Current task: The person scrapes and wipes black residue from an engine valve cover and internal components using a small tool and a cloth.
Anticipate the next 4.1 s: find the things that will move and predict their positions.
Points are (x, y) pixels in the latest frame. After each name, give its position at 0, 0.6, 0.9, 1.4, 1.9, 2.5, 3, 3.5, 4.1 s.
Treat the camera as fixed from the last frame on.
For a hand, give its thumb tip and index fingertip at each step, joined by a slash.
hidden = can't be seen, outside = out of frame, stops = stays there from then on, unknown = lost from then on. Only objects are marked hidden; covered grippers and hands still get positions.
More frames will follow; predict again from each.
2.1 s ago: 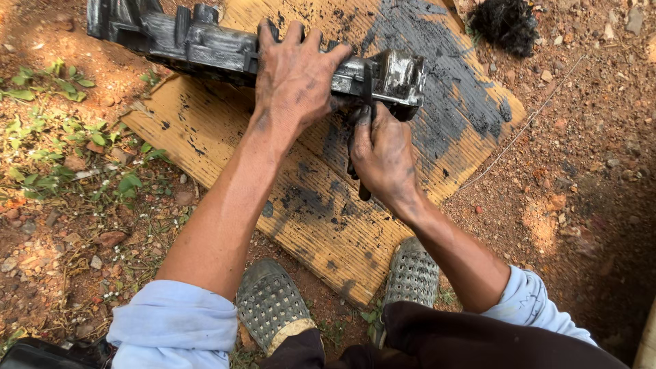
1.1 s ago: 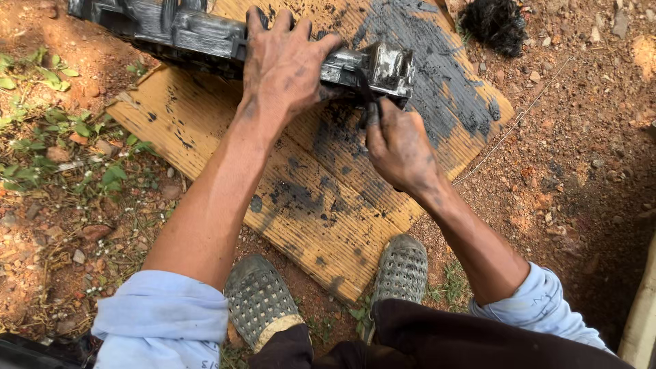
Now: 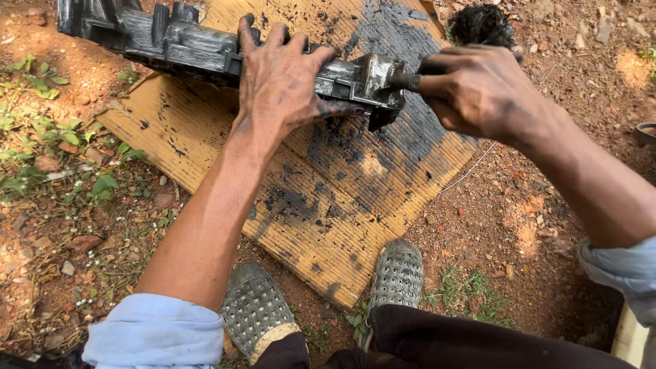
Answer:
black metal engine valve cover: (223, 58) (222, 59) (231, 63) (232, 62) (235, 66) (230, 63) stops
thin black scraper tool: (451, 76) (474, 101) (438, 137) (437, 138) (431, 121) (430, 115) (443, 66) (446, 62) (440, 79)
left hand: (334, 113)/(332, 55) (308, 81)/(329, 56) (312, 94)/(329, 55) (322, 102)/(328, 58) (309, 79)/(330, 58) (310, 97)/(328, 58) (312, 103)/(327, 58) (323, 108)/(328, 61) (314, 80)/(328, 59)
right hand: (433, 85)/(409, 82) (443, 103)/(416, 99) (411, 119)/(401, 108) (414, 121)/(395, 106) (396, 112)/(376, 101) (393, 105)/(375, 90) (398, 80)/(385, 84) (400, 86)/(397, 81) (420, 87)/(402, 85)

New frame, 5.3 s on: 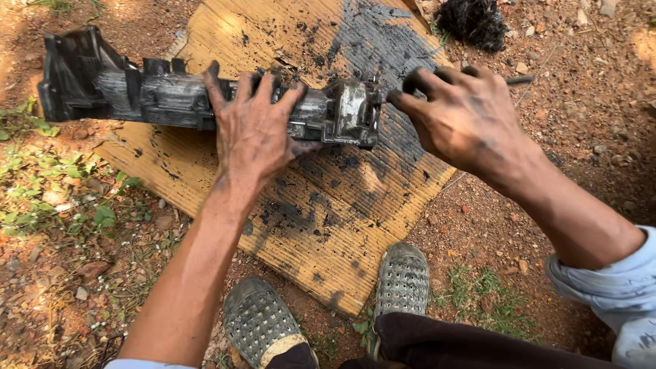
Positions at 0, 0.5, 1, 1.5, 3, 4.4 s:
thin black scraper tool: (456, 89) (433, 55) (423, 53) (399, 52) (451, 65) (453, 101)
left hand: (292, 125)/(298, 90) (312, 125)/(331, 78) (315, 128)/(331, 82) (313, 131)/(329, 82) (326, 128)/(328, 81) (314, 124)/(325, 81)
right hand: (411, 102)/(398, 93) (403, 108)/(385, 104) (415, 95)/(387, 90) (417, 89)/(376, 88) (401, 111)/(397, 101) (401, 113)/(403, 107)

